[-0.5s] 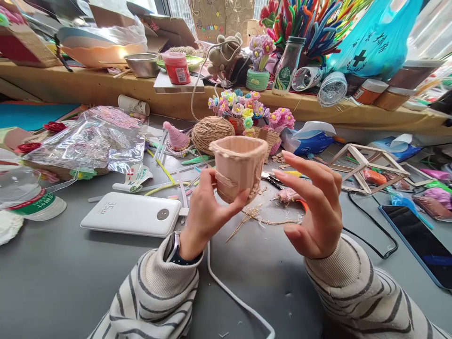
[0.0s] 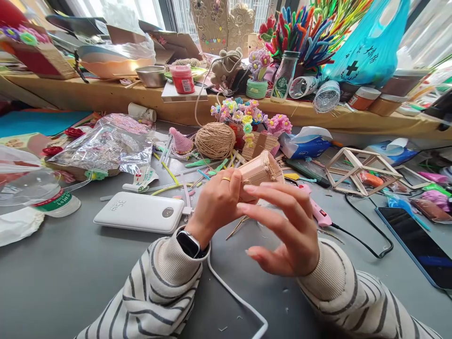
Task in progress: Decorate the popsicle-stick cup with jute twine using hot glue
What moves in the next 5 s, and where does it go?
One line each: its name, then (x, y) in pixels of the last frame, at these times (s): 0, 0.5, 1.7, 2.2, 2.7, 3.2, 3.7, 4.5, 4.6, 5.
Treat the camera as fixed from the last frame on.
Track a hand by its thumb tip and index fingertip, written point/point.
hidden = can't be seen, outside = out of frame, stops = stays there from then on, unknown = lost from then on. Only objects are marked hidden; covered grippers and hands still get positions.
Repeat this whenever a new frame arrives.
popsicle-stick cup with twine trim: (260, 173) (264, 180) hidden (185, 154) (167, 155) (164, 157) (203, 161) (241, 180) (236, 178) (245, 191)
translucent hot glue stick: hidden hidden (224, 183) (224, 183) (226, 166) (258, 153) (287, 154) (406, 187) (414, 190) (345, 187)
right hand: (249, 252)/(240, 215) (194, 287)/(174, 273) (226, 236)/(220, 235) (229, 190)/(230, 181) (243, 154)/(239, 156) (244, 156)/(252, 156) (278, 157)/(285, 160) (382, 184)/(363, 190) (398, 187)/(370, 193) (341, 193)/(331, 199)

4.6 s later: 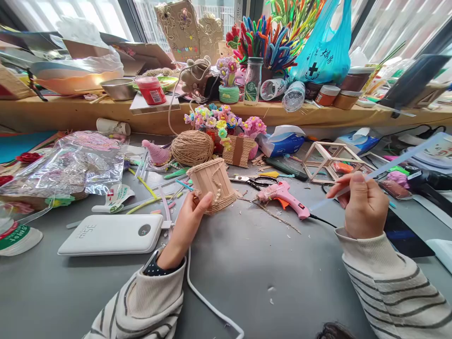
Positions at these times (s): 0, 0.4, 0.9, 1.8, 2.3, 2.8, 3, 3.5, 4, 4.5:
popsicle-stick cup with twine trim: (213, 186) (222, 198) (219, 202) stops
translucent hot glue stick: (367, 177) (316, 181) (312, 186) (303, 195) (304, 199) (396, 198) (413, 205) (384, 197) (371, 191) (364, 194)
pink hot glue gun: (283, 197) (283, 197) (284, 194) (294, 179) (293, 179) (288, 184) (285, 184) (285, 182) (295, 184) (301, 189)
left hand: (209, 194)/(209, 190) (221, 218)/(210, 201) (213, 225)/(206, 197) (298, 197)/(303, 199) (304, 197)/(301, 198) (291, 190)/(294, 196) (283, 187)/(293, 193) (288, 190)/(293, 193) (299, 199)/(299, 200) (307, 203)/(304, 207)
right hand: (357, 176)/(337, 183) (314, 186)/(308, 193) (286, 202)/(295, 205) (298, 198)/(299, 200) (294, 207)/(300, 191) (370, 187)/(347, 201) (427, 191)/(373, 190) (366, 182)/(351, 187) (356, 183)/(345, 186) (353, 185)/(343, 197)

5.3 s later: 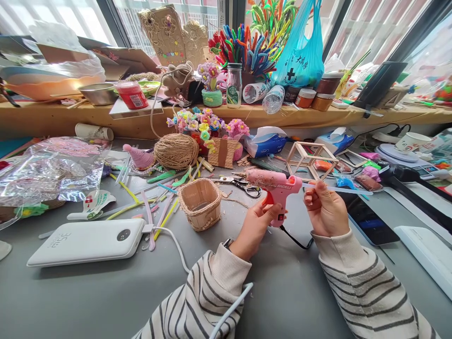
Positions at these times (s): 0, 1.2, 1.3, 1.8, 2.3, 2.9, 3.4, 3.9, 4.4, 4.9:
popsicle-stick cup with twine trim: (200, 204) (200, 204) (200, 204) (200, 204) (200, 204) (200, 204) (201, 203) (198, 219) (184, 208) (209, 215)
translucent hot glue stick: (328, 188) (325, 197) (322, 194) (321, 195) (316, 189) (302, 189) stops
pink hot glue gun: (275, 189) (276, 188) (275, 188) (286, 186) (280, 194) (275, 201) (269, 206) stops
left hand: (283, 202)/(283, 201) (283, 201)/(283, 201) (282, 200)/(282, 198) (287, 223)/(278, 211) (204, 259)/(207, 266) (179, 218)/(178, 203) (203, 215)/(198, 186) (197, 237)/(199, 199) (184, 217)/(180, 188) (173, 202)/(187, 180)
right hand: (319, 181)/(312, 186) (300, 185)/(294, 191) (295, 186)/(286, 188) (291, 187)/(279, 189) (278, 195)/(277, 203) (274, 202)/(278, 206) (270, 207)/(276, 212) (269, 207)/(275, 212) (280, 200)/(283, 203) (280, 200)/(282, 201)

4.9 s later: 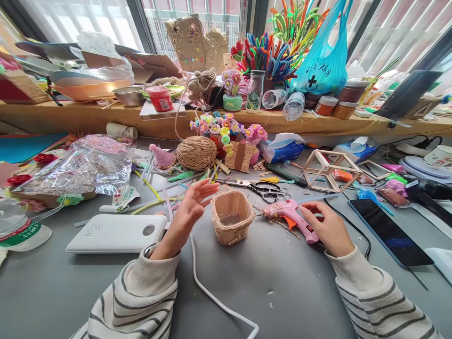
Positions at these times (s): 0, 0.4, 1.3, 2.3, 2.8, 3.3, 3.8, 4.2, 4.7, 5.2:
short jute twine scrap: hidden hidden (213, 176) (223, 182) (224, 182) stops
left hand: (202, 202)/(210, 180) (221, 200)/(218, 194) (211, 183)/(211, 180) (206, 189)/(212, 184) (208, 190)/(216, 185) stops
right hand: (301, 207)/(300, 209) (300, 206)/(300, 206) (269, 184)/(268, 183) (235, 185)/(231, 181) (237, 184)/(232, 180) (237, 184)/(233, 178) (236, 183)/(235, 179) stops

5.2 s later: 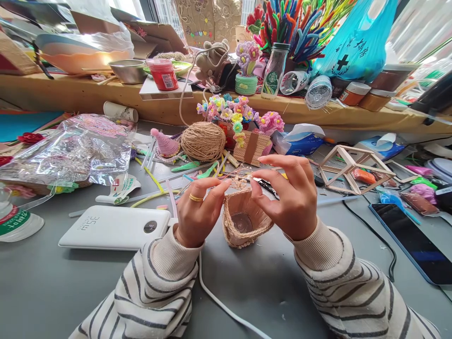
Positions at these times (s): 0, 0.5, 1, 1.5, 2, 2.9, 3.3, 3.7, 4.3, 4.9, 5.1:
popsicle-stick cup with twine trim: (245, 219) (245, 219) (245, 219) (245, 219) (245, 219) (253, 228) (251, 229) (252, 227) (248, 223) stops
short jute twine scrap: (239, 182) (240, 184) (241, 185) (223, 173) (226, 188) stops
left hand: (221, 188)/(229, 183) (222, 189)/(230, 185) (222, 190)/(232, 187) (212, 178)/(217, 177) (229, 216)/(228, 182) (251, 219)/(247, 198) (250, 218)/(244, 202) (248, 214)/(244, 200) (245, 210)/(244, 198) stops
right hand: (256, 180)/(254, 177) (257, 177)/(257, 177) (258, 177)/(258, 176) (275, 164)/(274, 164) (286, 170)/(285, 173) (269, 224)/(266, 224) (267, 222)/(262, 220) (264, 221)/(261, 220) (262, 222)/(257, 221) (264, 223)/(255, 221) (264, 226)/(254, 220)

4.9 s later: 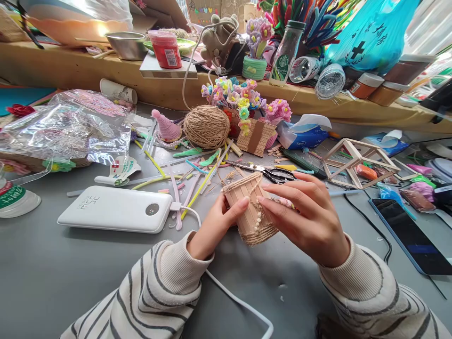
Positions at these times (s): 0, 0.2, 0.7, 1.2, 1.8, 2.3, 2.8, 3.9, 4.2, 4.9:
popsicle-stick cup with twine trim: (251, 209) (250, 208) (250, 208) (254, 214) (254, 215) (255, 214) (255, 213) (247, 199) (240, 192) (240, 193)
left hand: (250, 196)/(246, 182) (249, 195)/(247, 183) (248, 194)/(248, 184) (244, 195)/(255, 193) (244, 194)/(256, 192) (245, 194)/(252, 190) (245, 194)/(252, 189) (248, 200)/(241, 173) (250, 203)/(231, 172) (251, 204)/(230, 172)
right hand: (269, 209)/(260, 207) (268, 212)/(260, 206) (274, 211)/(261, 201) (274, 218)/(255, 204) (275, 219)/(257, 203) (274, 220)/(257, 206) (272, 224)/(255, 203) (279, 203)/(271, 198) (269, 204)/(263, 199) (268, 205)/(260, 201)

